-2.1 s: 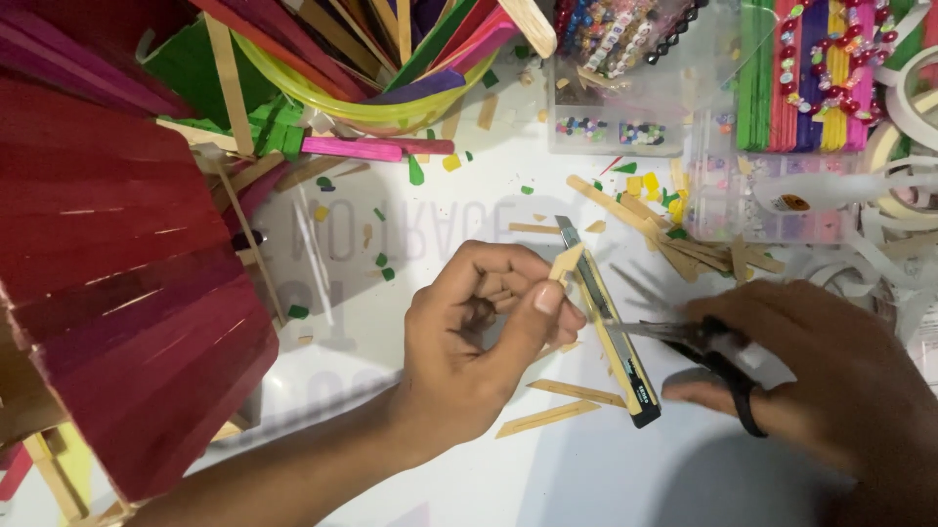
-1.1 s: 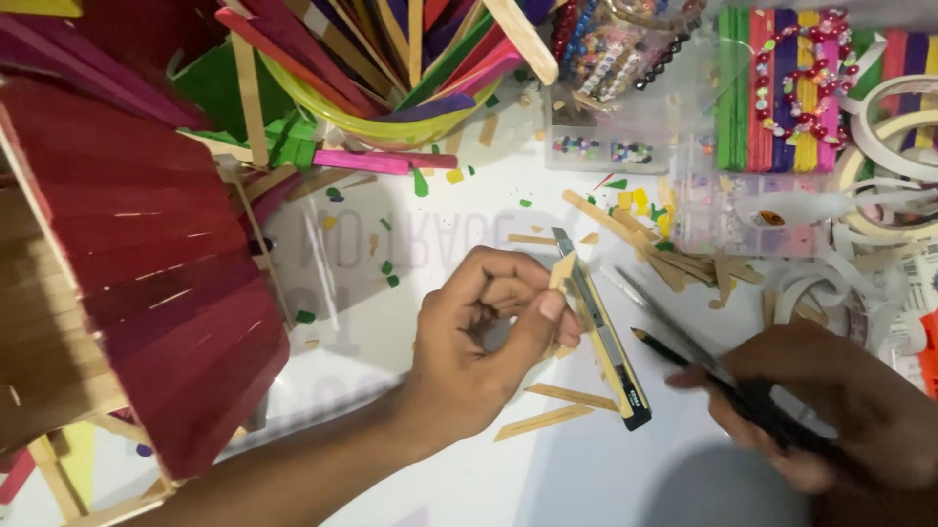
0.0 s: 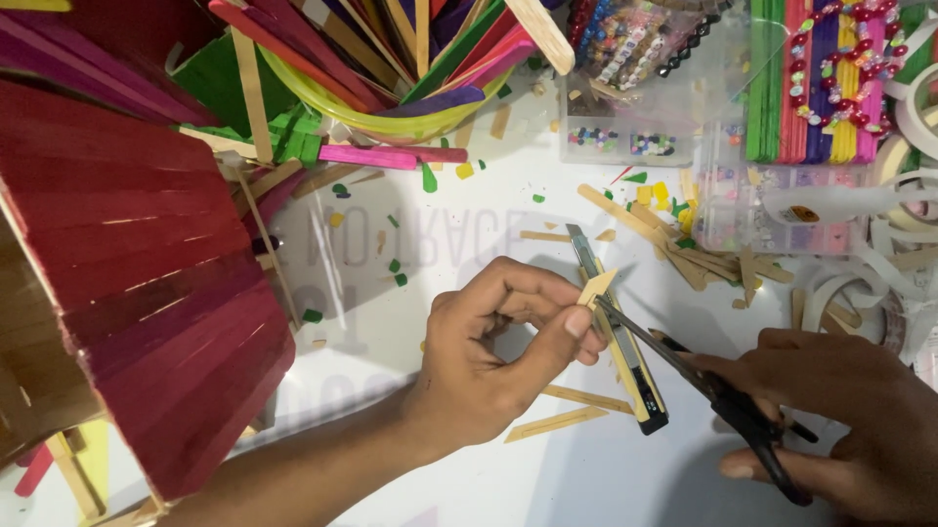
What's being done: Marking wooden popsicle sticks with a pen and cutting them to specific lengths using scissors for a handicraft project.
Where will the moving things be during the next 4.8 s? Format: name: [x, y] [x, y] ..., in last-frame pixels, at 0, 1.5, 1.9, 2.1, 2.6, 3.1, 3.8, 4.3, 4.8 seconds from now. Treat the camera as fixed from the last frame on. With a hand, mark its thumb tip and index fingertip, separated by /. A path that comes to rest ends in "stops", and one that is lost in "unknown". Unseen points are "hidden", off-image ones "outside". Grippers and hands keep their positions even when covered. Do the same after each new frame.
black-handled scissors: [706, 386] [705, 377] [709, 378] [701, 370] [702, 344] [708, 326] [703, 371] [727, 312] [709, 297]
yellow utility knife: [619, 332] [619, 332] [619, 332] [619, 332] [619, 332] [619, 332] [619, 332] [619, 332] [636, 324]
angle-cut popsicle stick piece: [594, 291] [604, 321] [608, 309] [591, 290] [568, 318] [564, 318] [581, 352] [592, 305] [575, 339]
left hand: [581, 320]/[574, 305] [587, 332]/[582, 320] [594, 320]/[589, 316] [579, 298]/[571, 296] [563, 278]/[567, 286] [559, 271]/[564, 281] [587, 305]/[597, 314] [587, 296]/[580, 281] [558, 314]/[564, 291]
right hand: [716, 463]/[677, 355] [719, 428]/[669, 349] [733, 415]/[693, 340] [775, 419]/[714, 332] [774, 388]/[732, 313] [768, 359]/[729, 294] [714, 420]/[670, 338] [756, 366]/[748, 332] [630, 359]/[637, 309]

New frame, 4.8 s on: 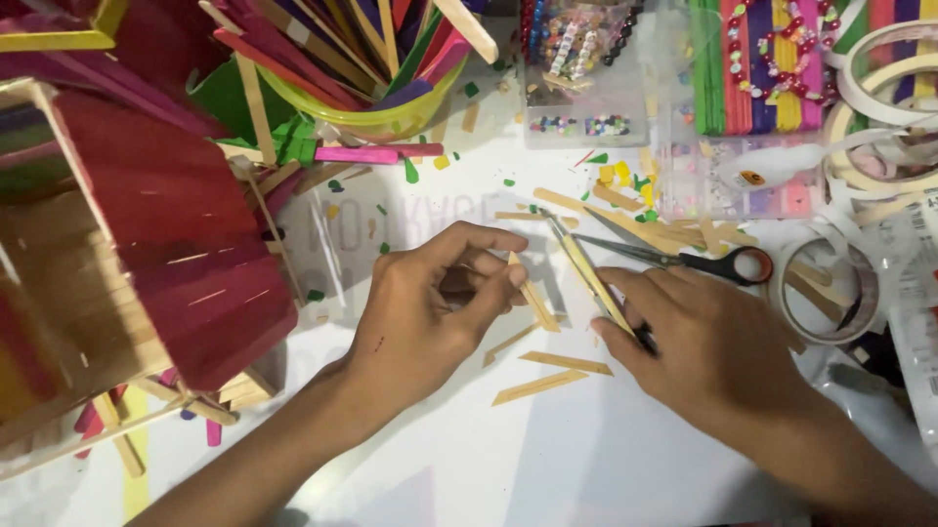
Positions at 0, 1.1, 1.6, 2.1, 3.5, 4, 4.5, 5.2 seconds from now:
yellow utility knife: [594, 281] [640, 293] [620, 321] [599, 295] [565, 297] [570, 300] stops
angle-cut popsicle stick piece: [533, 293] [559, 282] [516, 281] [538, 283] stops
left hand: [516, 270]/[523, 252] [526, 358]/[533, 284] [497, 363]/[485, 280] [538, 374]/[521, 281] [527, 372]/[503, 285] [523, 369]/[507, 288] [529, 354]/[503, 283] [521, 345]/[507, 281]
right hand: [600, 320]/[603, 275] [642, 329]/[653, 296] [641, 331]/[615, 309] [650, 344]/[608, 282] [641, 333]/[574, 283] [644, 339]/[577, 288] [674, 343]/[579, 286] [651, 336]/[585, 298]

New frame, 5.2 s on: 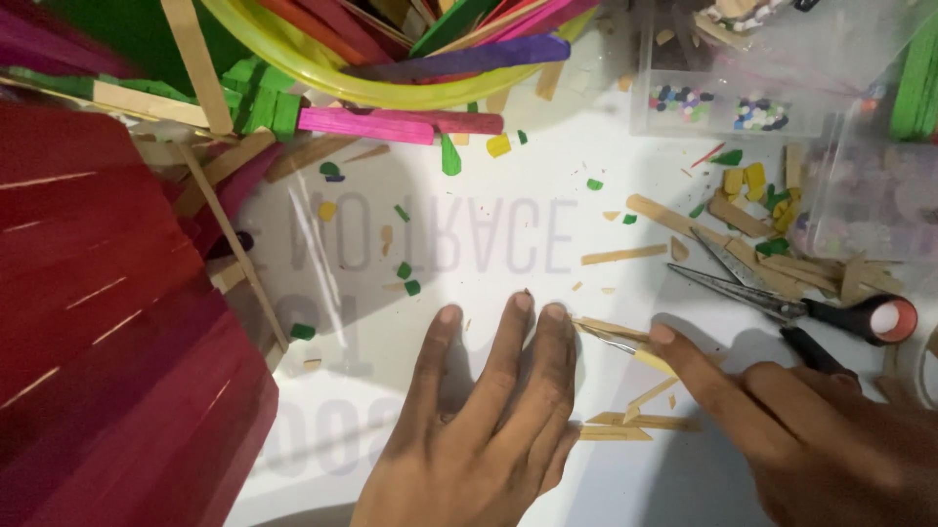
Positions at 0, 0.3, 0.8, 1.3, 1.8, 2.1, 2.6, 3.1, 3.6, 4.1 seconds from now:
yellow utility knife: [657, 362] [661, 364] [673, 365] [688, 370] [689, 358] [661, 352] [658, 354] stops
left hand: [581, 412]/[571, 320] [583, 410]/[569, 320] [582, 407]/[567, 318] [582, 406]/[569, 317] [586, 412]/[564, 338] [583, 417]/[567, 325] stops
right hand: [748, 399]/[656, 329] [774, 391]/[664, 327] [774, 392]/[675, 340] [768, 403]/[690, 346] [791, 400]/[684, 326] [769, 392]/[653, 324] [771, 394]/[648, 330] [781, 384]/[649, 326] [802, 405]/[661, 317] [694, 443]/[648, 320]

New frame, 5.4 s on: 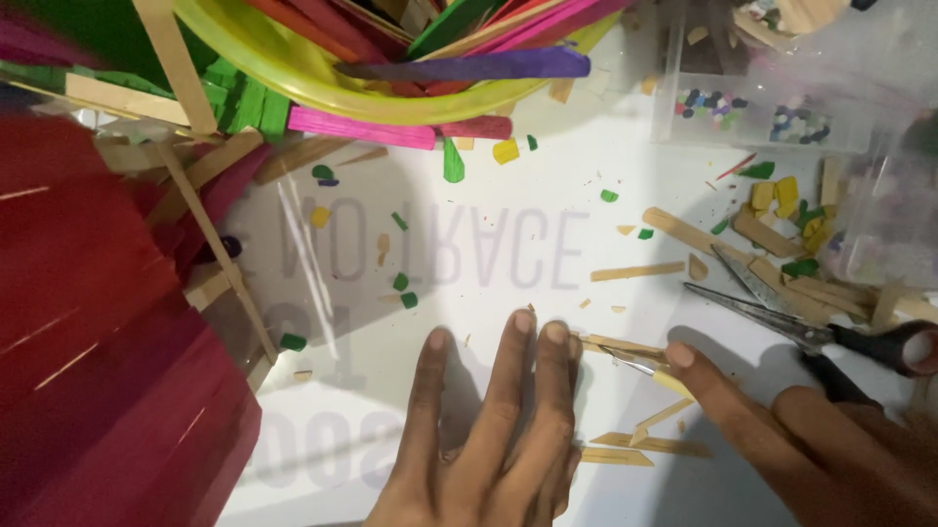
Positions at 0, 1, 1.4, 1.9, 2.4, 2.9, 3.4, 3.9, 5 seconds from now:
yellow utility knife: [676, 385] [704, 392] [705, 393] [714, 395] [726, 397] [759, 402] [719, 294] [720, 281] [720, 281]
angle-cut popsicle stick piece: [623, 347] [625, 349] [625, 347] [625, 346] [627, 346] [627, 347] [621, 375] [615, 419] [745, 447]
left hand: [589, 432]/[568, 333] [568, 414]/[570, 333] [565, 422]/[571, 331] [566, 413]/[571, 330] [568, 416]/[570, 331] [571, 434]/[568, 333] [526, 386]/[559, 346] [540, 402]/[596, 365] [749, 468]/[729, 459]
right hand: outside/[674, 353] [717, 501]/[700, 350] [730, 470]/[702, 358] [711, 516]/[708, 359] outside/[716, 359] [797, 423]/[790, 374] [715, 376]/[738, 314] [630, 432]/[654, 417] [768, 434]/[755, 439]

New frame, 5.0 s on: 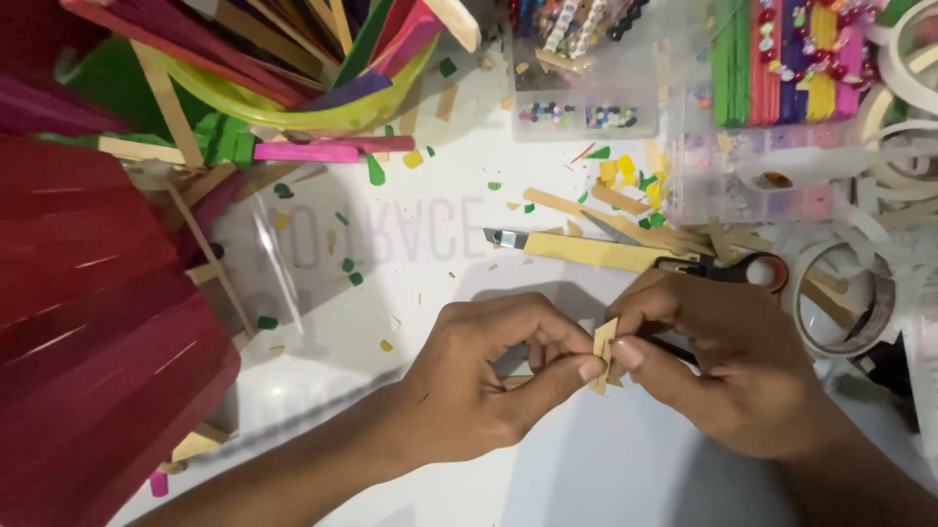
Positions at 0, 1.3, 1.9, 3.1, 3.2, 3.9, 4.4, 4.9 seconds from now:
angle-cut popsicle stick piece: [602, 354] [603, 362] [594, 364] [587, 351] [584, 344] [586, 347] [597, 361] [588, 371]
left hand: [599, 363]/[586, 359] [596, 360]/[588, 350] [590, 357]/[584, 353] [585, 353]/[571, 347] [582, 352]/[567, 349] [579, 359]/[572, 359] [584, 350]/[580, 345] [586, 360]/[576, 356]
right hand: [620, 345]/[619, 354] [613, 362]/[615, 362] [600, 367]/[618, 369] [584, 357]/[612, 365] [586, 357]/[608, 368] [587, 360]/[601, 372] [597, 360]/[608, 369] [608, 365]/[606, 374]

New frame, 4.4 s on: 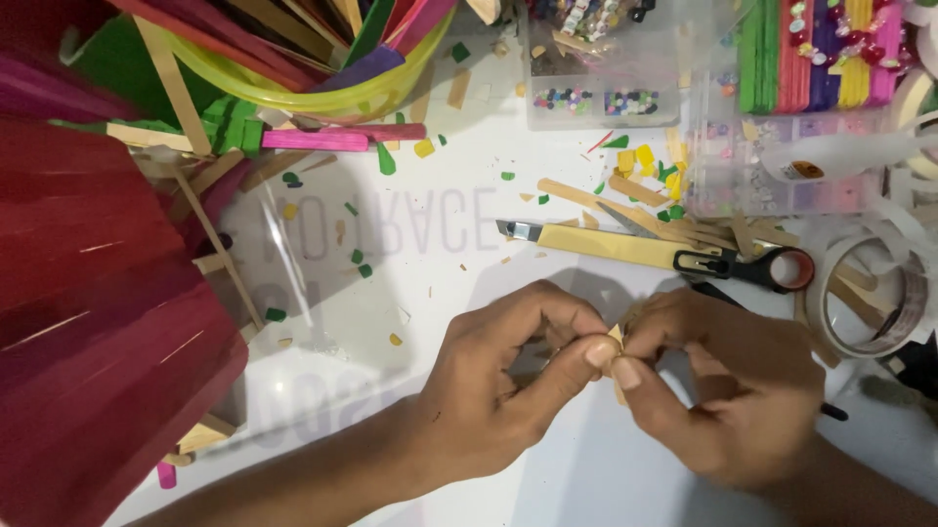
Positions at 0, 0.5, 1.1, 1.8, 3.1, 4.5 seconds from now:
yellow utility knife: [616, 246] [616, 246] [616, 246] [616, 246] [689, 356] [628, 348]
angle-cut popsicle stick piece: [616, 359] [606, 369] [571, 324] [582, 296] [547, 295] [547, 285]
left hand: [603, 348]/[599, 342] [606, 358]/[595, 354] [562, 307]/[553, 297] [548, 320]/[557, 299] [488, 308]/[490, 331] [538, 285]/[504, 313]
right hand: [615, 358]/[627, 367] [627, 364]/[624, 373] [646, 331]/[637, 319] [708, 324]/[715, 272] [692, 377]/[679, 327] [654, 374]/[646, 320]

